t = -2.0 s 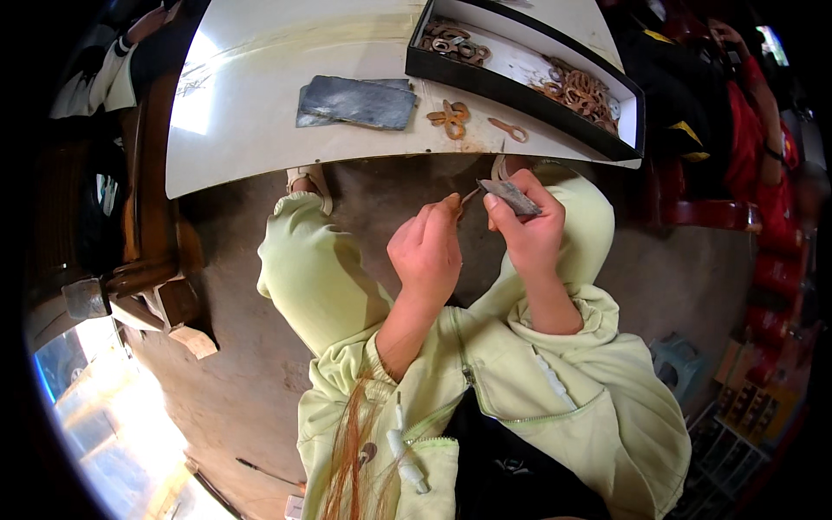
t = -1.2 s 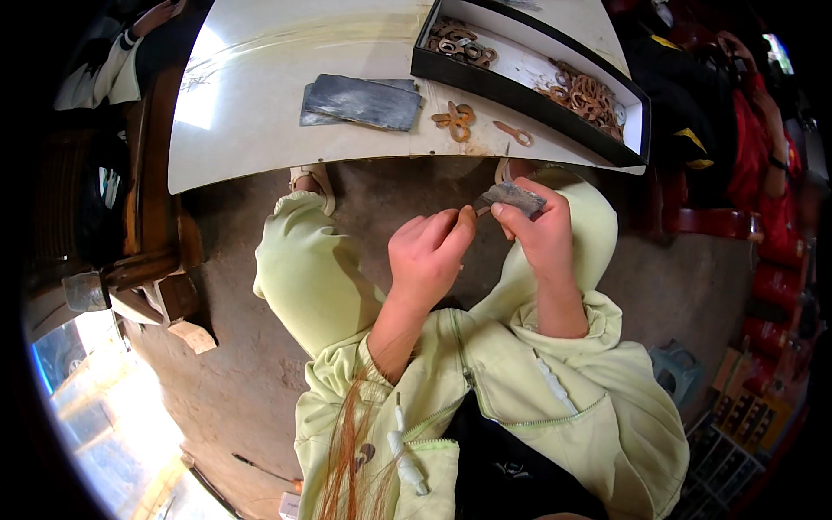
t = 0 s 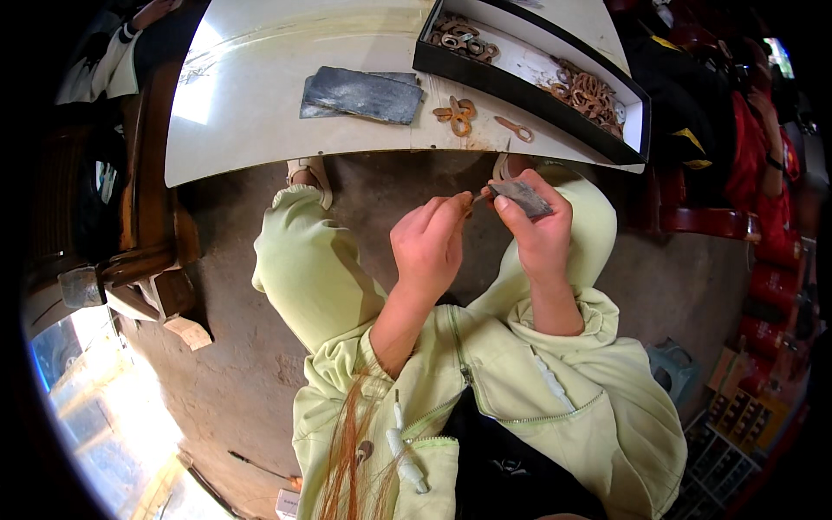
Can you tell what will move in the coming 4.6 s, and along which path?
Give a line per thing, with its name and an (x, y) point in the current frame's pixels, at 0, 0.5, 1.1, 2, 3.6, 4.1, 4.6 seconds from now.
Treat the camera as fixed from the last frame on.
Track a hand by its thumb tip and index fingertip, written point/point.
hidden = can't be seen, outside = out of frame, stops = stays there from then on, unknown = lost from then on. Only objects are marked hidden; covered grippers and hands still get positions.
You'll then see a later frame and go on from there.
folded gray sandpaper with tan backing: (521, 198) (520, 195) (519, 195) (531, 185) (491, 213) (532, 176) (527, 181)
right hand: (500, 198)/(499, 188) (498, 194)/(495, 187) (500, 198)/(496, 192) (515, 191)/(509, 177) (484, 211)/(488, 184) (521, 185)/(515, 174) (513, 191)/(506, 174)

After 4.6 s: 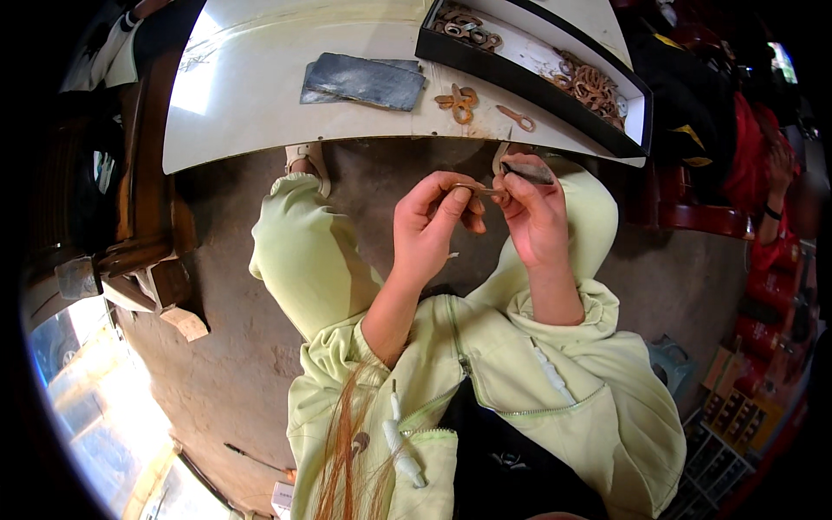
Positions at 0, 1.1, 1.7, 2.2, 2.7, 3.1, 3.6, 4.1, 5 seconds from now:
rusty scissor half: (477, 190) (473, 199) (463, 196) (466, 198) (471, 201) (475, 205) (475, 203) (474, 202) (479, 208)
folded gray sandpaper with tan backing: (528, 170) (508, 206) (494, 208) (503, 187) (510, 192) stops
left hand: (464, 189)/(473, 189) (459, 182)/(473, 177) (448, 176)/(464, 172) (453, 178)/(467, 173) (459, 181)/(471, 178) (464, 185)/(474, 182) stops
right hand: (514, 179)/(507, 162) (489, 213)/(495, 195) (476, 210)/(476, 191) (486, 194)/(486, 178) (485, 198)/(493, 184) (485, 202)/(497, 191) (483, 200)/(494, 188) (490, 195)/(497, 185) (485, 190)/(493, 184)

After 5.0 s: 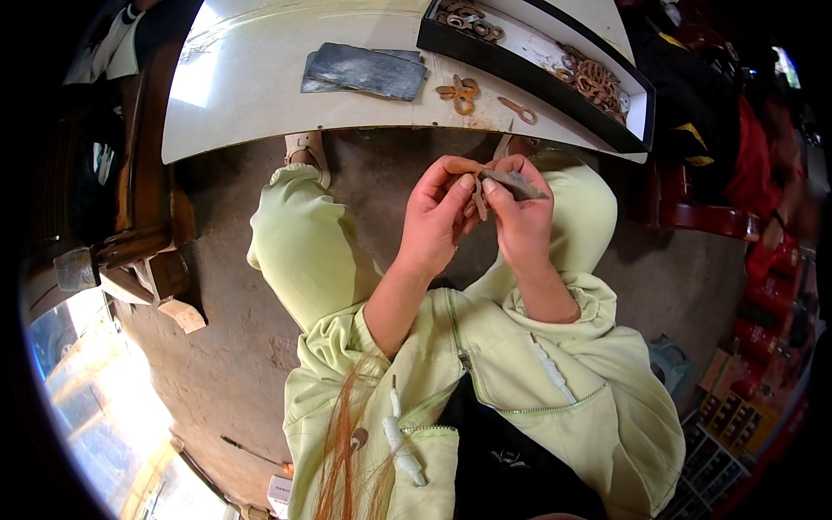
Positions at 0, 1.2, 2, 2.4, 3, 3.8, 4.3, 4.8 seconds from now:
rusty scissor half: (480, 199) (471, 197) (471, 199) (469, 198) (467, 199) (463, 191) (442, 178) (443, 157)
folded gray sandpaper with tan backing: (516, 186) (507, 194) (507, 196) (504, 194) (501, 198) (511, 196) (501, 188) (509, 153)
left hand: (467, 177)/(477, 172) (462, 171)/(472, 169) (457, 174)/(469, 167) (456, 173)/(469, 166) (455, 177)/(468, 168) (450, 174)/(464, 163) (423, 163)/(435, 155) (431, 167)/(427, 163)
right hand: (485, 181)/(494, 175) (482, 186)/(488, 180) (478, 189)/(487, 180) (476, 186)/(486, 180) (475, 189)/(485, 183) (480, 194)/(493, 185) (475, 185)/(487, 175) (490, 160)/(482, 156)

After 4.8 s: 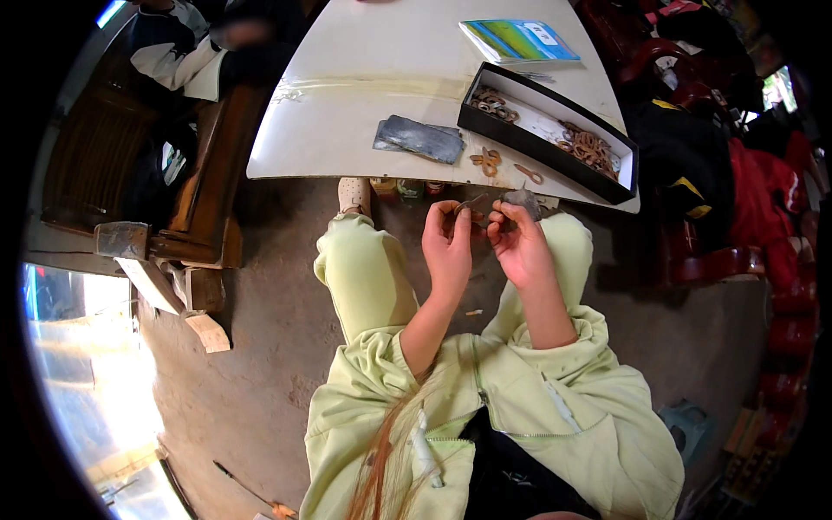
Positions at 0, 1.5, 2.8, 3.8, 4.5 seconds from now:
rusty scissor half: (473, 204) (460, 149) (479, 170) stops
folded gray sandpaper with tan backing: (521, 203) (533, 148) (511, 157) (508, 152) (509, 163)
left hand: (464, 211)/(462, 208) (449, 151)/(452, 141) (470, 162)/(472, 150) (467, 165)/(472, 154) (461, 160)/(465, 149)
right hand: (507, 208)/(501, 206) (517, 150)/(515, 144) (489, 153)/(489, 154) (491, 153)/(484, 150) (488, 164)/(493, 156)

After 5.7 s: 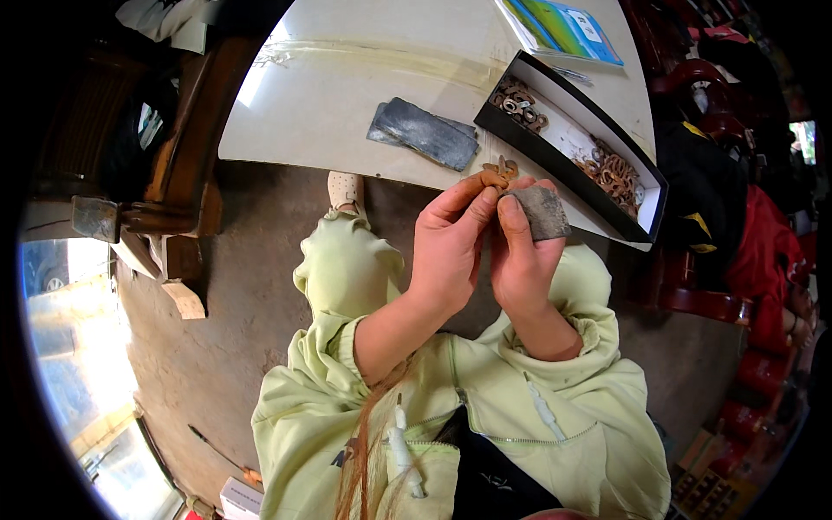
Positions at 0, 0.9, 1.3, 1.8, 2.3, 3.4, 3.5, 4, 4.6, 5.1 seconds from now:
rusty scissor half: (497, 208) (498, 204) (505, 210) (505, 202) (497, 198) (502, 219) (504, 222) (502, 220) (509, 224) (498, 221)
left hand: (488, 186)/(498, 174) (492, 187)/(494, 173) (502, 197)/(500, 193) (492, 198)/(492, 197) (485, 194)/(486, 182) (484, 215)/(487, 212) (485, 218)/(488, 216) (480, 217)/(480, 214) (494, 222)/(493, 215) (485, 222)/(486, 218)
right hand: (507, 202)/(517, 192) (523, 201)/(526, 184) (524, 206)/(531, 186) (518, 203)/(521, 181) (523, 202)/(517, 188) (514, 214)/(504, 203) (515, 218)/(503, 205) (513, 219)/(500, 201) (525, 222)/(517, 213) (511, 226)/(508, 220)

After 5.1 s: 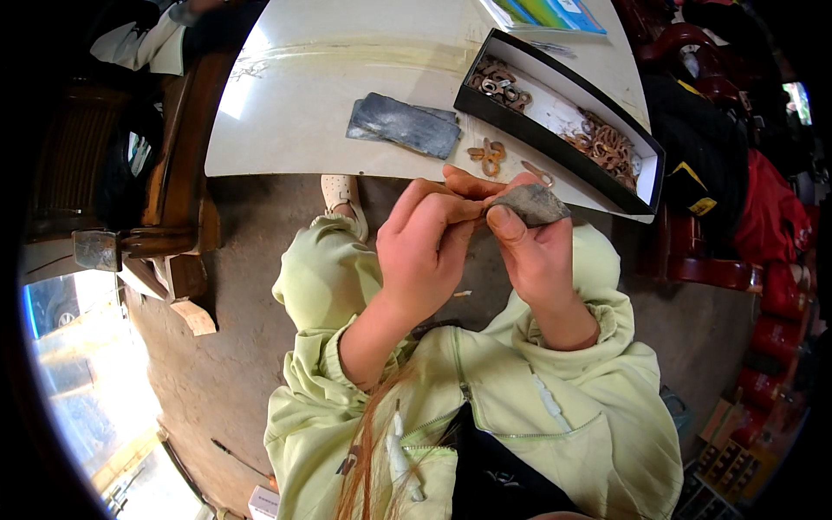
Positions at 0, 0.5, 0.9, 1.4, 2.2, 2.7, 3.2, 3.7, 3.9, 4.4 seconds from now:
rusty scissor half: (482, 207) (479, 200) (475, 205) (485, 205) (497, 205) (524, 214) (499, 178) (504, 179) (511, 192) (493, 173)
folded gray sandpaper with tan backing: (530, 204) (533, 203) (540, 199) (562, 209) (558, 190) (580, 195) (574, 183) (564, 209) (556, 225) (515, 251)
left hand: (470, 209)/(468, 205) (478, 210)/(475, 206) (458, 203)/(453, 198) (477, 213)/(471, 197) (487, 217)/(483, 197) (505, 211)/(529, 213) (477, 189)/(511, 190) (491, 194)/(510, 186) (489, 193)/(506, 195) (469, 193)/(496, 176)
right hand: (496, 211)/(494, 204) (502, 212)/(492, 196) (510, 206)/(502, 198) (520, 209)/(525, 196) (531, 192)/(524, 178) (550, 195)/(547, 181) (547, 189)/(540, 168) (534, 201)/(543, 183) (522, 217)/(541, 193) (499, 241)/(510, 210)

